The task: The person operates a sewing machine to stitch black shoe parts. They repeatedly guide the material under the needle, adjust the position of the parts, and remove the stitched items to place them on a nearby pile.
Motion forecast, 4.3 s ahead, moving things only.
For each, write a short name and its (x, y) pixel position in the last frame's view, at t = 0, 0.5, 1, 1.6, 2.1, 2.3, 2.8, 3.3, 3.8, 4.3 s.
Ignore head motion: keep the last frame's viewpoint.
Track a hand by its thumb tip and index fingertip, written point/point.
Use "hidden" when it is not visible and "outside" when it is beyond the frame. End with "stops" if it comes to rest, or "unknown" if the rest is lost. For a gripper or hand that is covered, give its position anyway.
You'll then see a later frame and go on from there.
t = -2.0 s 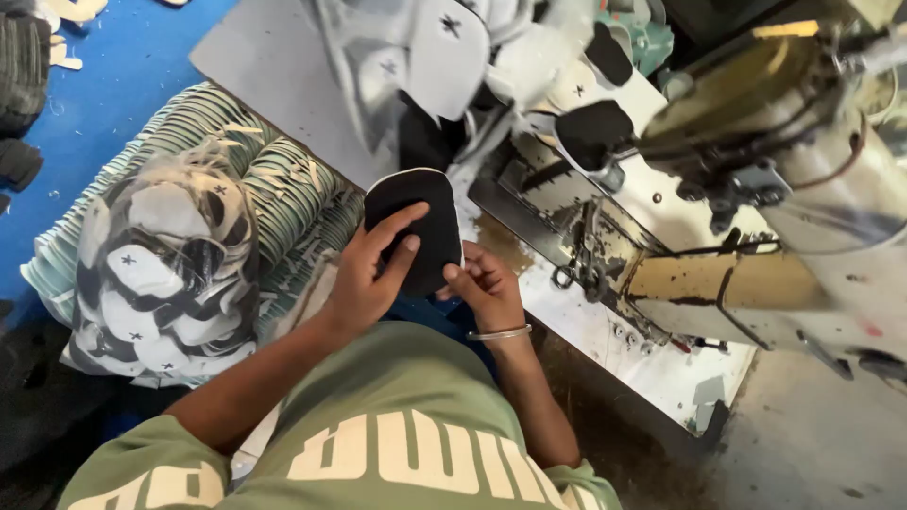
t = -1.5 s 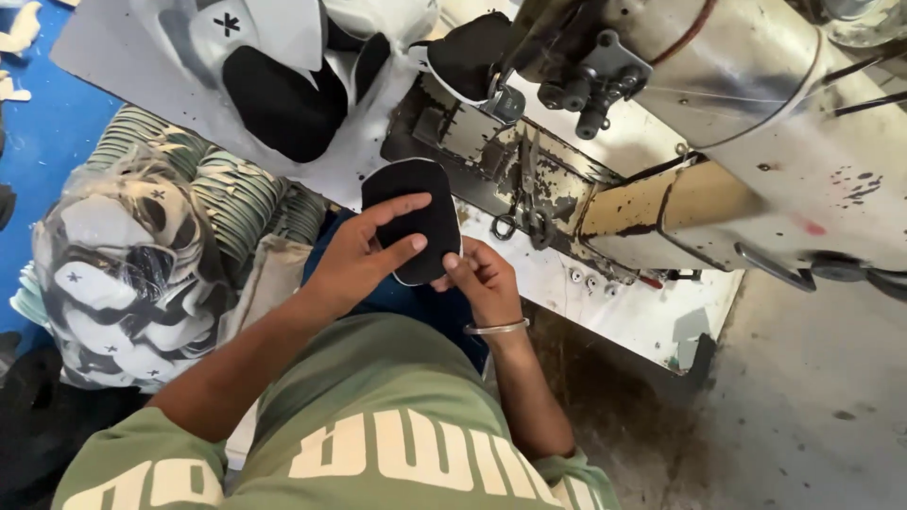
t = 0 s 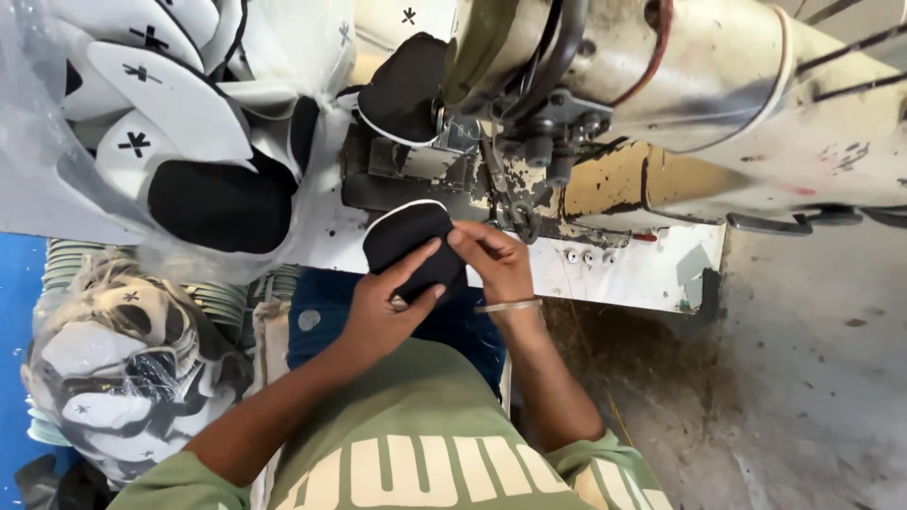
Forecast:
black and white shoe tongue: (415, 255) (431, 180) (419, 176) (408, 156) (405, 131) (403, 122) (378, 141) (391, 175) (400, 133) (395, 105)
left hand: (441, 291)/(437, 242) (461, 220)/(445, 159) (439, 219)/(438, 156) (420, 204)/(429, 140) (412, 172)/(434, 107) (413, 162)/(430, 97) (368, 161)/(351, 129) (408, 231)/(400, 206) (426, 192)/(416, 158) (393, 198)/(382, 155)
right hand: (457, 240)/(452, 225) (468, 158)/(503, 193) (459, 199)/(481, 193) (451, 207)/(472, 206) (449, 187)/(475, 198) (454, 175)/(480, 198) (446, 177)/(477, 193) (439, 195)/(471, 200) (505, 211)/(535, 192) (740, 261)/(755, 268)

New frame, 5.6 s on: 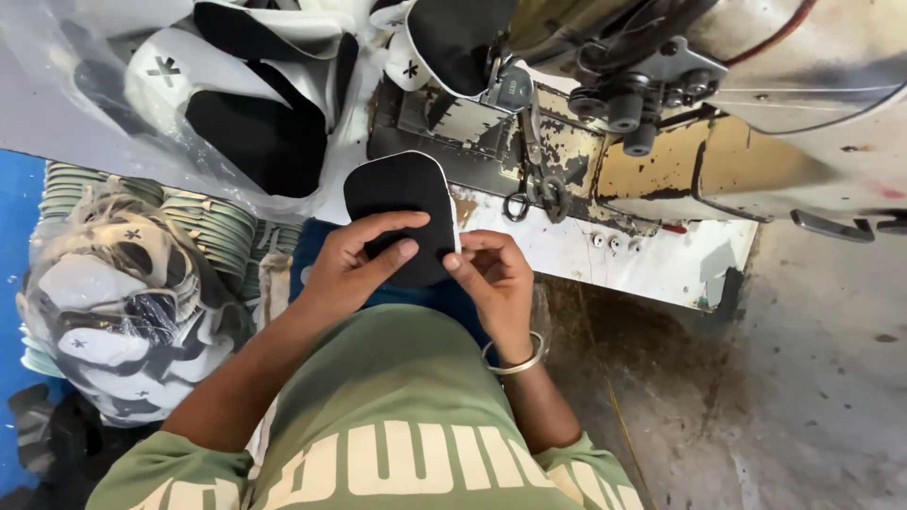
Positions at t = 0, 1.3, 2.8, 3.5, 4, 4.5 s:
black and white shoe tongue: (401, 217) (394, 218) (449, 167) (454, 110) (462, 79) (458, 60)
left hand: (410, 249)/(422, 222) (421, 252)/(413, 205) (490, 209)/(470, 145) (481, 168)/(484, 91) (477, 127)/(492, 44) (481, 108)/(478, 14)
right hand: (452, 262)/(468, 232) (439, 273)/(441, 252) (490, 159)/(498, 150) (489, 156)/(516, 157) (494, 139)/(514, 147) (506, 117)/(524, 140)

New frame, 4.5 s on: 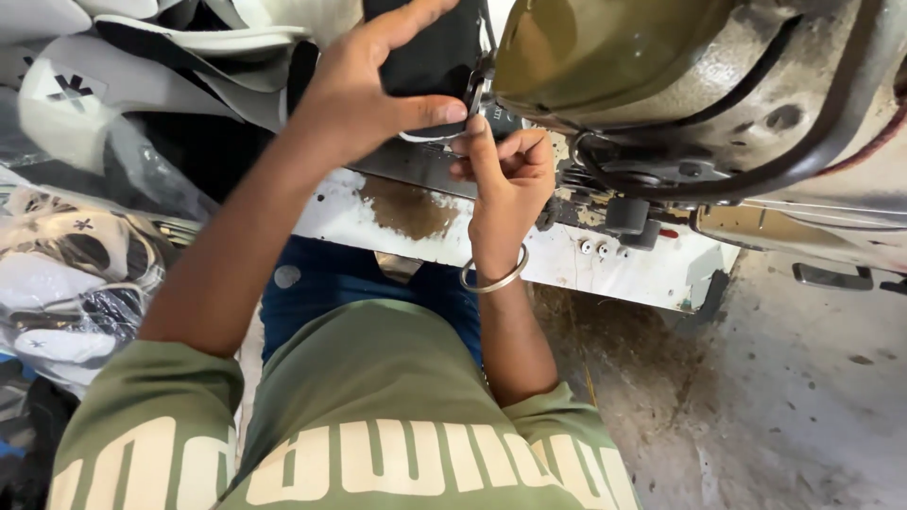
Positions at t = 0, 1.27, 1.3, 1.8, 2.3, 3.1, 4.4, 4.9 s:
black and white shoe tongue: (425, 60) (417, 84) (418, 82) (451, 44) (454, 11) stops
black and white shoe tongue: hidden hidden hidden hidden hidden (356, 217) (417, 118) (412, 95)
left hand: (453, 117)/(448, 1) (437, 156)/(420, 116) (437, 152)/(421, 112) (447, 118)/(440, 63) outside (385, 272)/(385, 232) (457, 178)/(443, 97) (430, 167)/(438, 85)
right hand: (483, 124)/(504, 149) (472, 143)/(502, 161) (472, 144)/(502, 160) (740, 261)/(753, 273) (569, 220)/(595, 225) (405, 275)/(421, 235) (474, 102)/(504, 146) (454, 161)/(484, 166)

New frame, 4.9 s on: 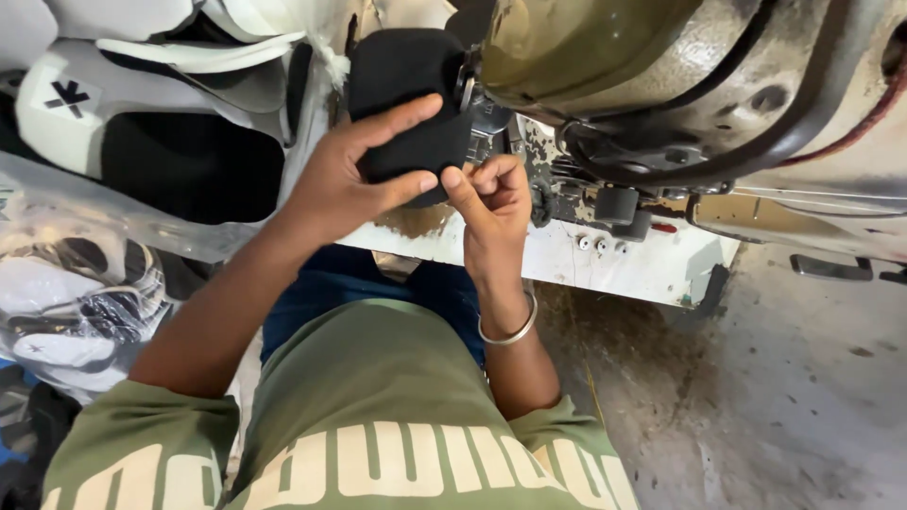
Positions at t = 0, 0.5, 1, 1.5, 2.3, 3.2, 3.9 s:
black and white shoe tongue: (410, 116) (412, 85) (390, 77) (376, 90) (407, 82) (390, 19) (390, 19)
left hand: (429, 185)/(435, 105) (430, 144)/(445, 45) (435, 124)/(404, 37) (368, 121)/(344, 78) (438, 141)/(426, 87) unknown
right hand: (452, 178)/(482, 182) (457, 155)/(485, 169) (468, 142)/(490, 166) (470, 132)/(498, 163) (667, 221)/(696, 235) (473, 225)/(495, 213) (409, 266)/(417, 237)

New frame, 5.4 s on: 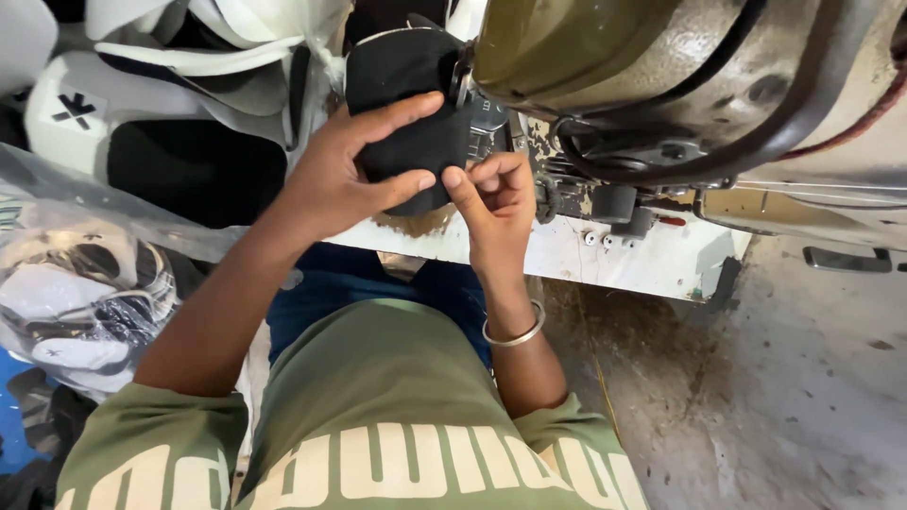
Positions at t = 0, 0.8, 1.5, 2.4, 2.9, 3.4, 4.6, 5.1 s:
black and white shoe tongue: (408, 120) (414, 86) (380, 86) (409, 106) (426, 80) (412, 42) stops
black and white shoe tongue: hidden hidden hidden hidden hidden hidden (409, 219) (410, 154)
left hand: (424, 181)/(431, 98) (428, 121)/(445, 24) (369, 99)/(346, 58) (429, 163)/(414, 124) (428, 132)/(424, 85) unknown
right hand: (450, 176)/(481, 175) (463, 138)/(492, 163) (465, 135)/(499, 161) (470, 160)/(498, 172) (740, 251)/(776, 277) (532, 241)/(559, 237) (464, 200)/(458, 190) (469, 143)/(499, 146)

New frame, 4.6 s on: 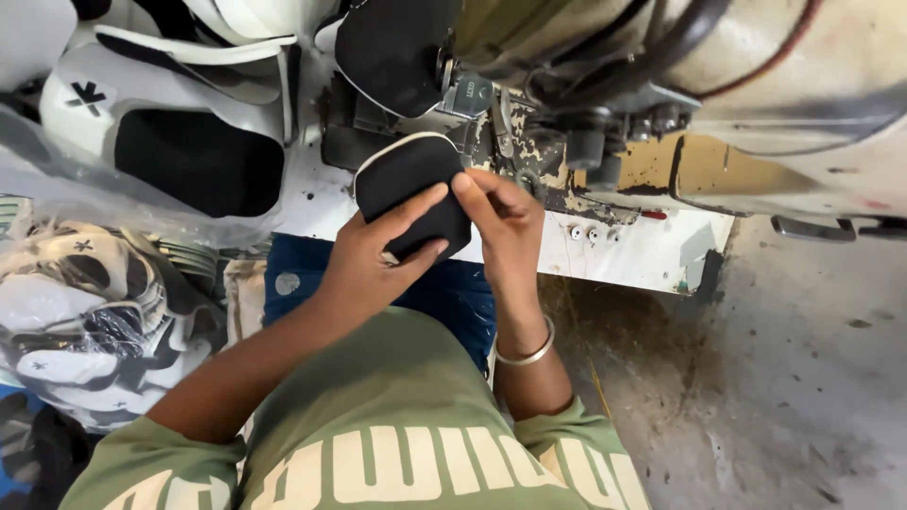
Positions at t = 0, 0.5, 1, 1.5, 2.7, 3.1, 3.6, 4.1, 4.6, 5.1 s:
black and white shoe tongue: (414, 198) (417, 135) (407, 110) (403, 94) (378, 73) (386, 118) (406, 83) (416, 54) (395, 30) (395, 30)
black and white shoe tongue: hidden hidden hidden hidden hidden hidden hidden hidden (180, 41) (357, 201)
left hand: (444, 249)/(442, 190) (445, 187)/(436, 105) (427, 167)/(433, 84) (413, 164)/(428, 73) (356, 98)/(337, 66) (393, 174)/(381, 146) (422, 149)/(413, 110) (412, 136)/(408, 84) (122, 69)/(153, 38) (333, 224)/(283, 156)
right hand: (463, 183)/(458, 174) (468, 131)/(495, 134) (455, 134)/(475, 135) (447, 159)/(471, 161) (451, 126)/(483, 147) (457, 133)/(484, 150) (464, 147)/(487, 153) (729, 225)/(756, 241) (442, 216)/(472, 191) (404, 235)/(420, 195)

